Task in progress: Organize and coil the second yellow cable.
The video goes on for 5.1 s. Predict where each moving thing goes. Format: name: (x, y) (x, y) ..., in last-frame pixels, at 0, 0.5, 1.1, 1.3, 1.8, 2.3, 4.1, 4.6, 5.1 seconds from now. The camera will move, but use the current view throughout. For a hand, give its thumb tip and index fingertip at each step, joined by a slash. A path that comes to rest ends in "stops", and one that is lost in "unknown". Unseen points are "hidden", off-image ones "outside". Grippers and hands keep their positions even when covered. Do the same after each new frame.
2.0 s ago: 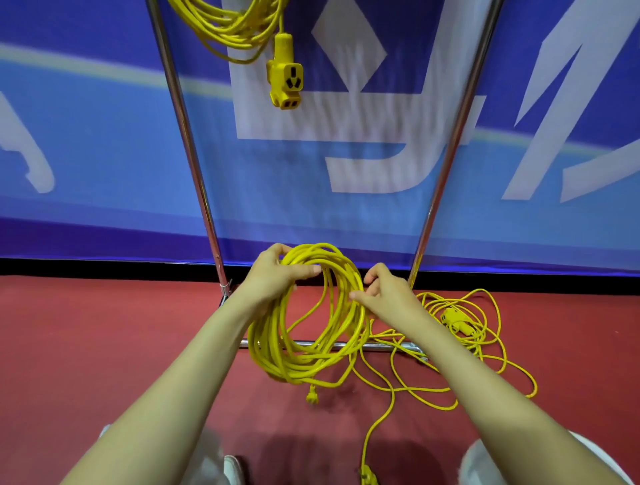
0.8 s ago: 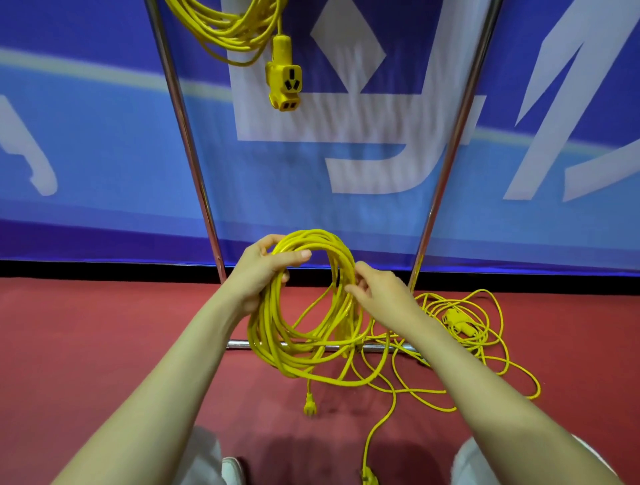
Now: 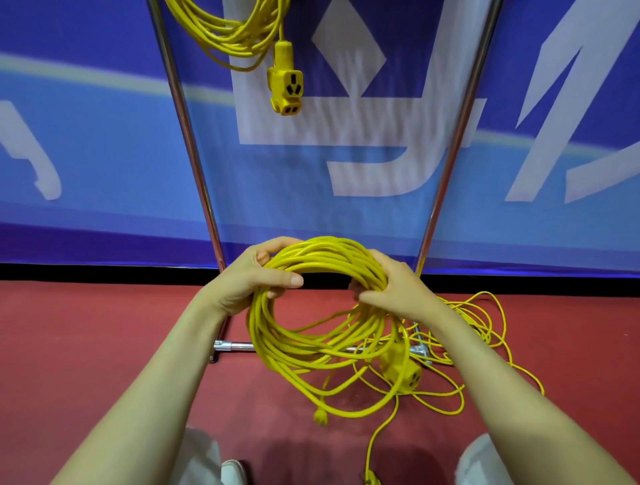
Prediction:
coiled yellow extension cable: (330, 322) (363, 329) (361, 357) (353, 344) (324, 310) (327, 315) (326, 334) (323, 338) (316, 314)
left hand: (302, 286)/(311, 255) (315, 320)/(314, 298) (347, 336)/(346, 302) (340, 319)/(332, 294) (323, 280)/(303, 265) (328, 281)/(308, 266) (324, 277)/(321, 275) (319, 276)/(319, 272) (325, 299)/(329, 272)
right hand: (358, 296)/(348, 261) (362, 277)/(365, 249) (344, 318)/(349, 284) (347, 312)/(351, 267) (379, 265)/(372, 256) (364, 266)/(360, 252) unknown

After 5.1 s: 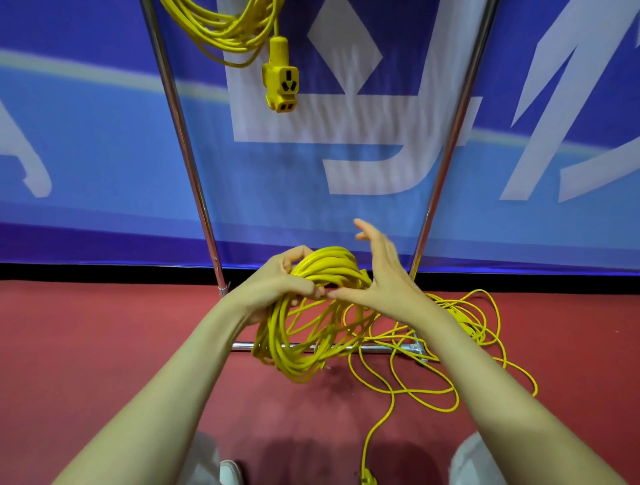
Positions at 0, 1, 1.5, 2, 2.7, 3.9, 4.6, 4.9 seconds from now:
coiled yellow extension cable: (312, 314) (339, 332) (351, 326) (366, 365) (331, 323) (292, 295) (308, 340) (315, 344)
left hand: (321, 299)/(325, 271) (330, 281)/(324, 257) (343, 274)/(327, 259) (354, 327)/(348, 287) (333, 283)/(315, 261) (275, 260)/(258, 230) (299, 307)/(292, 271) (313, 320)/(309, 283)
right hand: (327, 292)/(353, 220) (341, 282)/(343, 271) (354, 275)/(352, 265) (354, 324)/(350, 302) (355, 290)/(367, 258) (357, 340)/(362, 347) (411, 256)/(402, 251) (396, 255)/(397, 239)

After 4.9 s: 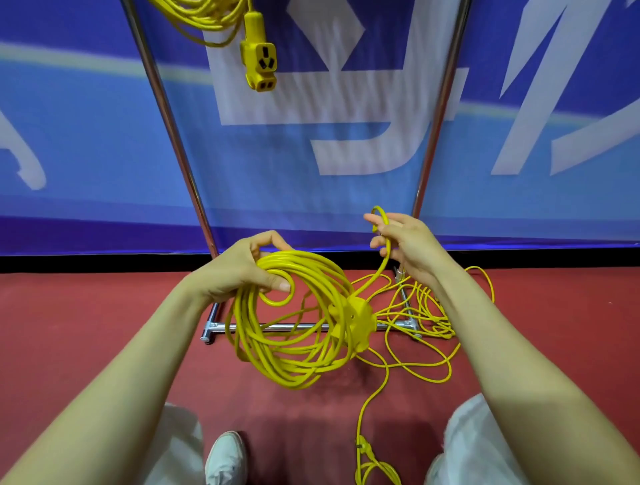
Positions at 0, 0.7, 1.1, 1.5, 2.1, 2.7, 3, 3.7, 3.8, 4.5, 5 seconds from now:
coiled yellow extension cable: (300, 316) (314, 308) (316, 315) (330, 310) (337, 313) (347, 292) (330, 291) (323, 308) (320, 308) (322, 342) (318, 327)
left hand: (293, 290)/(291, 258) (305, 278)/(311, 222) (320, 281)/(328, 252) (328, 276)/(330, 244) (330, 275)/(322, 265) (333, 251)/(347, 256) (323, 245)/(342, 241) (312, 241)/(336, 261) (319, 235)/(336, 265) (337, 337)/(336, 321) (337, 318)/(332, 301)
right hand: (379, 229)/(381, 214) (357, 259)/(338, 252) (318, 266)/(316, 230) (322, 272)/(327, 262) (333, 266)/(329, 256) (344, 246)/(356, 228) (325, 255)/(337, 237) (329, 257)/(323, 268) (342, 265)/(328, 267) (333, 281)/(334, 287) (349, 268)/(349, 270)

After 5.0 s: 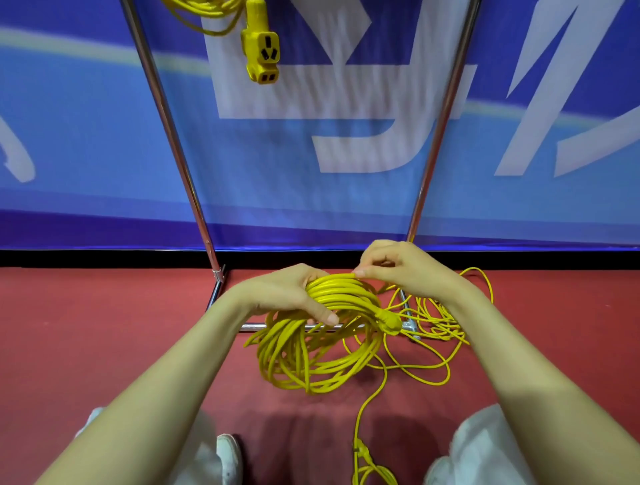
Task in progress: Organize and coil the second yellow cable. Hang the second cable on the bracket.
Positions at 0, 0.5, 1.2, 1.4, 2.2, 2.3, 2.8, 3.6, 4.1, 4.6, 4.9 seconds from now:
coiled yellow extension cable: (320, 333) (327, 322) (346, 304) (354, 302) (361, 118) (366, 76) outside outside outside outside outside
left hand: (340, 324)/(334, 306) (334, 300)/(330, 273) (338, 303)/(332, 254) (347, 294)/(335, 254) (339, 84)/(352, 14) (350, 32)/outside outside outside outside outside outside
right hand: (353, 272)/(353, 275) (335, 294)/(333, 258) (354, 269)/(350, 224) (370, 255)/(372, 210) (399, 48)/(404, 10) outside outside outside outside outside outside

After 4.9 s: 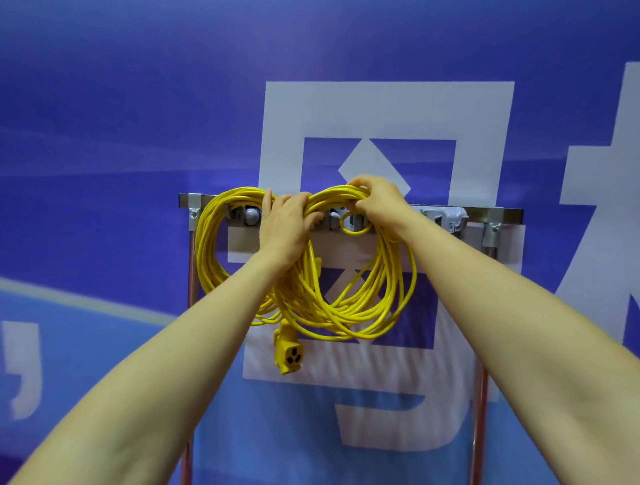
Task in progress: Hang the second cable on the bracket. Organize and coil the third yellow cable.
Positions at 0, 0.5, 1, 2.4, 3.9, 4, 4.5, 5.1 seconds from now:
coiled yellow extension cable: (343, 266) (343, 267) (345, 267) (346, 265) (348, 267) (347, 267) (345, 382) (345, 382)
left hand: (318, 206)/(308, 197) (312, 205)/(305, 189) (309, 203)/(309, 199) (309, 204)/(312, 202) (319, 248)/(306, 213) (327, 263)/(315, 226) outside/(386, 464) outside
right hand: (354, 204)/(345, 188) (342, 192)/(345, 186) (354, 203)/(354, 203) (374, 203)/(374, 206) (381, 231)/(380, 203) (389, 245)/(387, 210) outside outside

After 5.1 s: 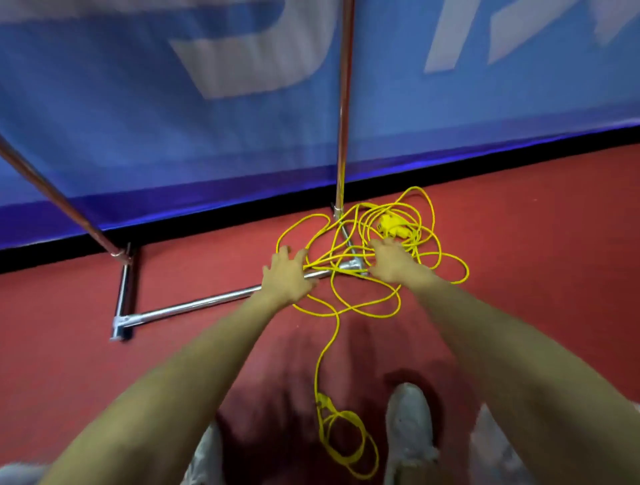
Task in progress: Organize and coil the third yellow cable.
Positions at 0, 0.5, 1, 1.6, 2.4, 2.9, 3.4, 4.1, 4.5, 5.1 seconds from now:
tangled yellow extension cable: (375, 250) (375, 250) (369, 259) (346, 263) (331, 260) (337, 262) (337, 262) (332, 260) (331, 258) (340, 259)
left hand: (317, 281)/(303, 249) (326, 375)/(312, 356) (292, 352)/(297, 354) (230, 258)/(237, 254) (198, 223)/(192, 214) (180, 192)/(195, 186) (139, 178)/(177, 171) (172, 233)/(176, 209) (188, 228)/(187, 189) (206, 228)/(203, 201)
right hand: (370, 267)/(372, 245) (336, 347)/(328, 336) (317, 354)/(317, 338) (267, 243)/(254, 227) (263, 172)/(270, 145) (213, 224)/(225, 209) (207, 219)/(204, 197) (253, 187)/(271, 171) (265, 175)/(257, 164) (235, 204)/(243, 193)

